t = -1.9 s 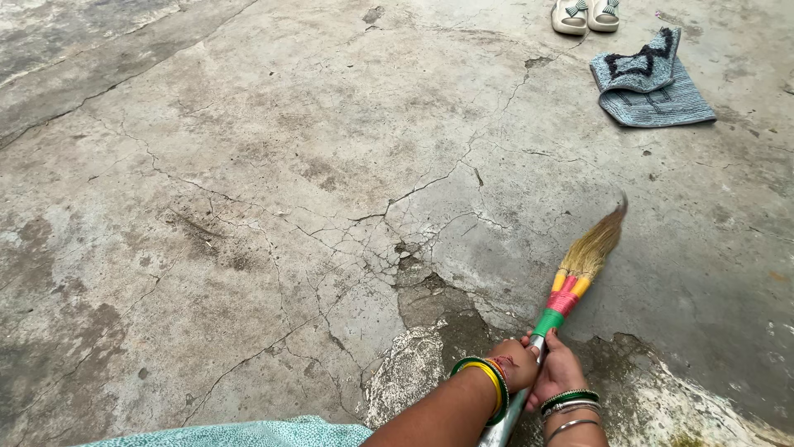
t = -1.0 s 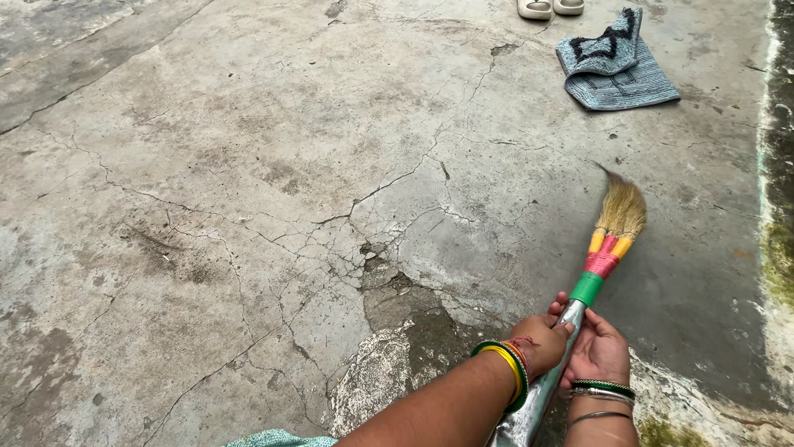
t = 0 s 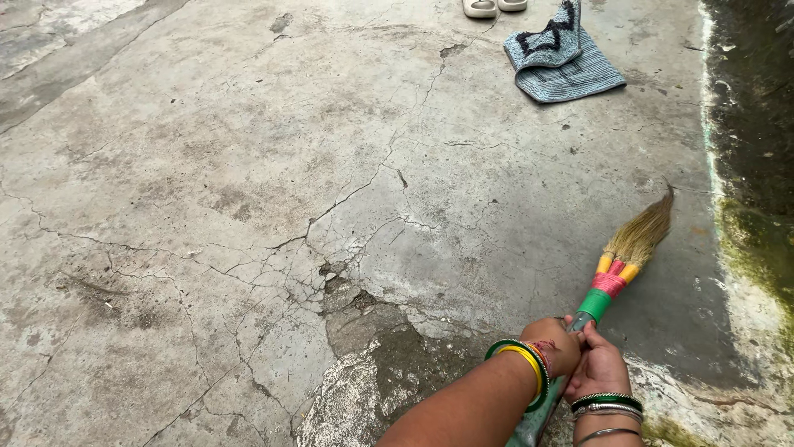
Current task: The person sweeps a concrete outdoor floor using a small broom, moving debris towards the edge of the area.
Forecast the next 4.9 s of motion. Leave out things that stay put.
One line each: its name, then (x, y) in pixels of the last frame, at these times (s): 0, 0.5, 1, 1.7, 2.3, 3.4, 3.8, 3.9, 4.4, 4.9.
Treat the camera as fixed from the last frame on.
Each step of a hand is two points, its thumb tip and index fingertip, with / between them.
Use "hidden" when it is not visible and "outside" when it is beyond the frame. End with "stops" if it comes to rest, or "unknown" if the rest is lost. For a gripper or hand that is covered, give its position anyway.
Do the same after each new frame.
grass broom with silver handle and colorful bands: (594, 307) (585, 289) (535, 280) (531, 280) (505, 277) (472, 287) (461, 325) (439, 314) (441, 324) (461, 324)
left hand: (585, 336)/(564, 336) (578, 329)/(558, 333) (531, 324)/(511, 323) (525, 319)/(506, 324) (501, 321)/(484, 325) (464, 334)/(450, 324) (435, 365)/(432, 370) (421, 360)/(421, 368) (416, 376)/(422, 383) (440, 370)/(429, 372)
right hand: (591, 323)/(567, 321) (588, 311)/(562, 305) (542, 309)/(521, 308) (532, 297)/(511, 298) (511, 301)/(492, 299) (482, 300)/(455, 309) (461, 328)/(439, 340) (443, 323)/(424, 339) (443, 334)/(424, 347) (464, 328)/(442, 337)

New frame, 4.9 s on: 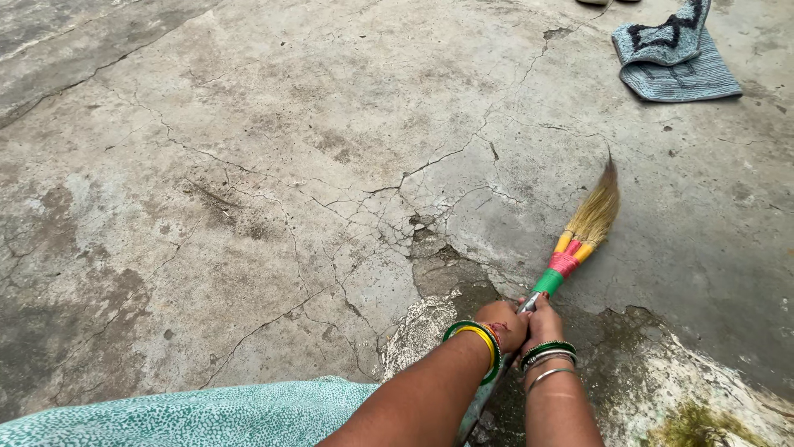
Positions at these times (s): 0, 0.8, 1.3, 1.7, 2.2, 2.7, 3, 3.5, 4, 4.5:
grass broom with silver handle and colorful bands: (547, 284) (553, 245) (553, 237) (538, 216) (518, 209) (507, 218) (526, 219) (516, 218) (508, 236) (492, 264)
left hand: (529, 316)/(514, 319) (542, 269)/(531, 271) (543, 261)/(536, 249) (532, 247)/(522, 236) (517, 236)/(507, 227) (501, 242)/(493, 234) (513, 245)/(508, 235) (507, 249)/(499, 238) (498, 270)/(481, 260) (477, 294)/(474, 299)
right hand: (543, 292)/(520, 297) (546, 267)/(531, 270) (548, 263)/(536, 265) (543, 249)/(528, 251) (527, 240)/(514, 243) (510, 245)/(497, 248) (526, 247)/(512, 247) (520, 248)/(504, 249) (512, 264)/(498, 268) (491, 288)/(473, 293)

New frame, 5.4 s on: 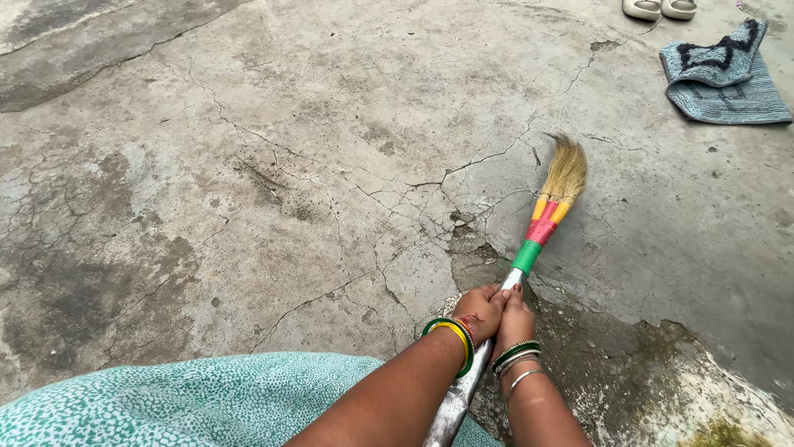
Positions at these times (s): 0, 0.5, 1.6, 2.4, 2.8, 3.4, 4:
grass broom with silver handle and colorful bands: (526, 258) (506, 273) (548, 268) (585, 266) (609, 281) (640, 281) (629, 277)
left hand: (509, 291)/(507, 291) (488, 302)/(489, 309) (533, 294)/(531, 301) (573, 296)/(558, 286) (596, 302)/(586, 289) (626, 300)/(618, 288) (613, 298)/(606, 285)
right hand: (520, 286)/(498, 293) (499, 295)/(479, 304) (537, 291)/(527, 286) (574, 297)/(577, 286) (591, 307)/(591, 299) (621, 305)/(619, 294) (615, 301)/(618, 293)

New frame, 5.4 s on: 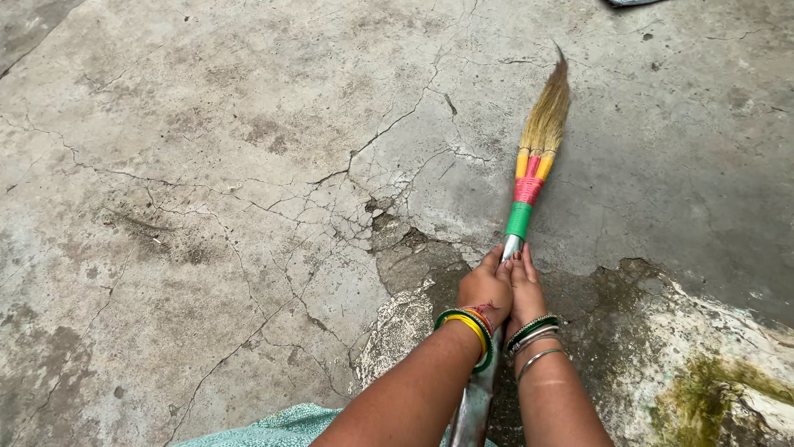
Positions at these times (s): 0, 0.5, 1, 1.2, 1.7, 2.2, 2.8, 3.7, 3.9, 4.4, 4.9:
grass broom with silver handle and colorful bands: (517, 222) (529, 213) (540, 190) (535, 199) (476, 162) (438, 158) (403, 202) (442, 238) (407, 231) (428, 225) (460, 227)
left hand: (508, 262)/(500, 245) (519, 248)/(512, 232) (527, 235)/(519, 216) (522, 232)/(515, 218) (470, 195)/(467, 194) (444, 191)/(445, 207) (410, 253)/(410, 251) (432, 282)/(431, 277) (407, 285)/(412, 279) (426, 273)/(426, 271) (447, 277)/(445, 268)
right hand: (518, 258)/(522, 243) (527, 248)/(537, 232) (541, 230)/(543, 214) (530, 228)/(539, 212) (481, 202)/(479, 184) (449, 188)/(450, 174) (430, 236)/(427, 218) (451, 258)/(457, 242) (431, 259)/(430, 245) (453, 257)/(440, 254) (463, 270)/(464, 254)

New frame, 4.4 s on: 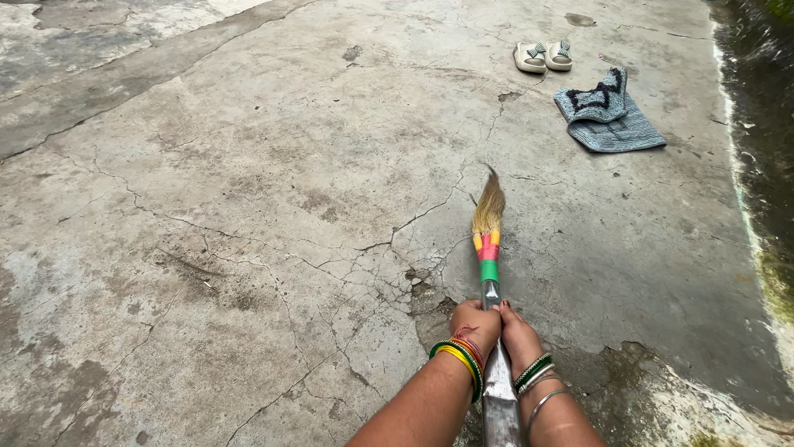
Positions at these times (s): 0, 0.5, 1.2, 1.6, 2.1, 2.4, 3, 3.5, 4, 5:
grass broom with silver handle and colorful bands: (489, 272) (515, 276) (531, 285) (486, 228) (475, 228) (469, 216) (401, 200) (381, 205) (415, 221) (477, 248)
left hand: (496, 307)/(490, 309) (511, 315)/(502, 311) (526, 323)/(524, 319) (504, 270)/(482, 257) (481, 261)/(468, 259) (476, 257)/(463, 250) (429, 232)/(414, 235) (399, 231)/(389, 235) (427, 251)/(413, 252) (504, 293)/(481, 290)
right hand: (505, 304)/(490, 302) (515, 315)/(510, 304) (532, 312)/(525, 302) (509, 264)/(493, 260) (484, 262)/(476, 253) (483, 260)/(476, 249) (440, 236)/(428, 228) (407, 234)/(400, 231) (437, 260)/(430, 253) (508, 293)/(492, 289)

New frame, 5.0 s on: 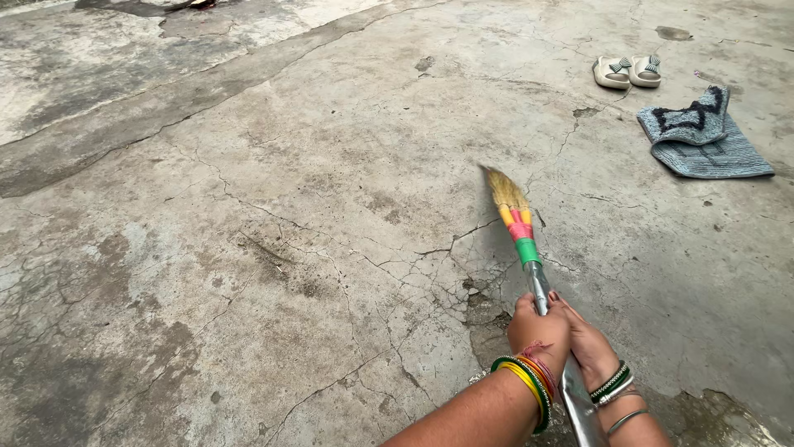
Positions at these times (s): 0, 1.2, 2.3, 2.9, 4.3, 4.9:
grass broom with silver handle and colorful bands: (528, 253) (648, 259) outside outside (789, 408) (791, 371)
left hand: (553, 301)/(530, 296) (689, 323)/(653, 305) outside outside/(785, 440) (733, 368)/(755, 361) (769, 381)/outside
right hand: (558, 303)/(542, 298) (669, 312)/(646, 313) outside/(789, 362) outside outside/(774, 414) outside/(782, 362)

